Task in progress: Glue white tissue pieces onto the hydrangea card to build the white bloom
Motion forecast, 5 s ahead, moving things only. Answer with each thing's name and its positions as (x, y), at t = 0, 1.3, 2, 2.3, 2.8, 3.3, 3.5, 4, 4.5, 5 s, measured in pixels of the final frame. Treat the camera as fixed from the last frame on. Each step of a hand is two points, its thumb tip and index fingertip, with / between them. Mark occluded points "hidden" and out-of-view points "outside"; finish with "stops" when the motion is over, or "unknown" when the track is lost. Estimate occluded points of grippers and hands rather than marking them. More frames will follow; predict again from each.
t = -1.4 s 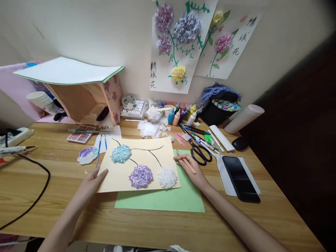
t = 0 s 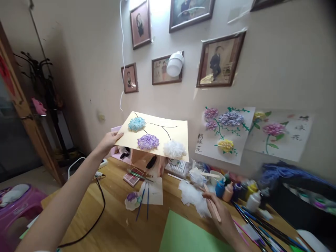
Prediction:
cream card with tissue hydrangeas: (155, 135) (147, 131) (170, 210) (176, 225) (186, 232) stops
wooden craft stick: (213, 204) (211, 211) (239, 232) (255, 244) outside outside outside outside outside outside
left hand: (128, 135)/(127, 136) (125, 133)/(126, 132) (134, 224)/(133, 215) (145, 246)/(145, 234) outside outside outside outside outside outside
right hand: (207, 201)/(203, 197) (205, 206)/(201, 201) (216, 212)/(216, 214) (241, 239)/(245, 243) outside outside outside outside outside outside

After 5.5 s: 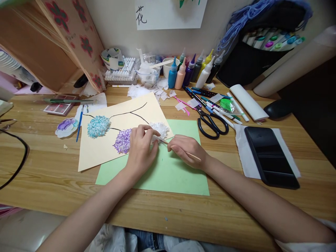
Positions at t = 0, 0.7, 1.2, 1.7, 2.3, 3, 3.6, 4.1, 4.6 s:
wooden craft stick: (180, 149) (180, 150) (176, 147) (179, 147) (177, 146) (181, 148) (193, 150) (188, 154) (181, 150)
left hand: (154, 139)/(159, 135) (127, 123)/(143, 115) (127, 123)/(145, 115) (128, 123)/(145, 118) (128, 125)/(146, 118) (130, 115)/(143, 106) (49, 98)/(35, 87) (37, 124)/(58, 131) (86, 156)/(81, 154)
right hand: (173, 147)/(169, 153) (171, 146)/(168, 153) (169, 142)/(168, 152) (172, 142)/(170, 153) (169, 141)/(169, 151) (173, 141)/(173, 154) (190, 139)/(183, 156) (183, 144)/(180, 159) (176, 142)/(173, 155)

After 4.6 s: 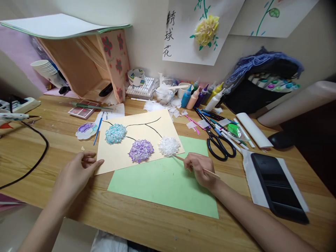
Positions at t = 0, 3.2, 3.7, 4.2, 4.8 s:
cream card with tissue hydrangeas: (139, 140) (36, 5) (41, 10) stops

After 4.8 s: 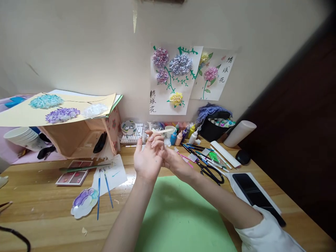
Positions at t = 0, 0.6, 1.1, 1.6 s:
left hand: (145, 136)/(147, 133) (155, 135)/(157, 137) outside/(283, 245) (166, 221)/(167, 210)
right hand: (162, 153)/(150, 147) (175, 125)/(171, 128) (199, 86)/(195, 99) (146, 179)/(142, 180)

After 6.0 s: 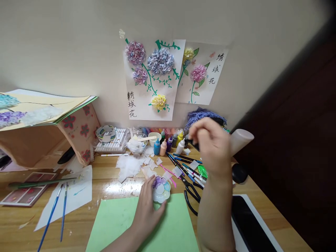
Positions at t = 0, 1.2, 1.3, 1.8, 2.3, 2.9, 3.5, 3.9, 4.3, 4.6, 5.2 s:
flower-shaped paint palette: (161, 189) (160, 189) (160, 190) (160, 190) (160, 190) (158, 201) stops
yellow paint bottle: (180, 139) (180, 139) (180, 139) (180, 139) (180, 138) (157, 181) (150, 194) (151, 200) (142, 217) (134, 220) (144, 214)
yellow nozzle cap: (182, 133) (182, 133) (182, 133) (182, 133) (182, 132) (166, 169) (161, 181) (165, 184) (161, 210) (196, 174) (165, 173)
left hand: (161, 199)/(157, 178) (161, 199)/(157, 180) (161, 199)/(157, 180) (161, 199)/(157, 179) (161, 199)/(156, 180) (163, 193)/(156, 173) (162, 198)/(156, 200) (166, 206)/(160, 210) (150, 220)/(139, 229) outside/(132, 243) (158, 231)/(154, 215)
right hand: (189, 130)/(179, 131) (191, 138)/(190, 141) (191, 139)/(189, 141) (182, 136)/(181, 133) (181, 131)/(180, 132) (165, 159)/(170, 164) (156, 184)/(158, 182) (160, 188)/(161, 175) (165, 211)/(162, 201) (190, 177)/(192, 165) (166, 174)/(164, 170)

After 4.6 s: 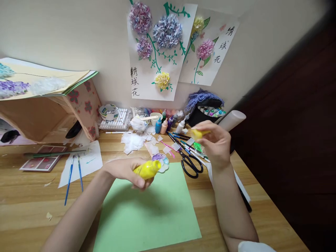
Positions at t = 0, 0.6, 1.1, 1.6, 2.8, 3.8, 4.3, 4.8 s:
yellow paint bottle: (147, 170) (156, 165) (151, 192) (148, 184) (152, 154) (150, 163) (150, 160) (152, 162)
yellow nozzle cap: (200, 133) (166, 145) (167, 146) (166, 143) (162, 150) (159, 160) (163, 152) (166, 155)
left hand: (148, 186)/(145, 185) (166, 175)/(162, 166) (161, 174)/(150, 181) (160, 169)/(148, 178) (152, 158)/(149, 161) (155, 178)/(148, 174) (149, 165)/(148, 167) (150, 170)/(149, 170)
right hand: (192, 139)/(194, 131) (167, 147)/(164, 145) (166, 150)/(164, 146) (162, 145)/(164, 141) (164, 154)/(163, 145) (161, 167)/(158, 158) (156, 155)/(163, 156) (155, 158)/(170, 160)

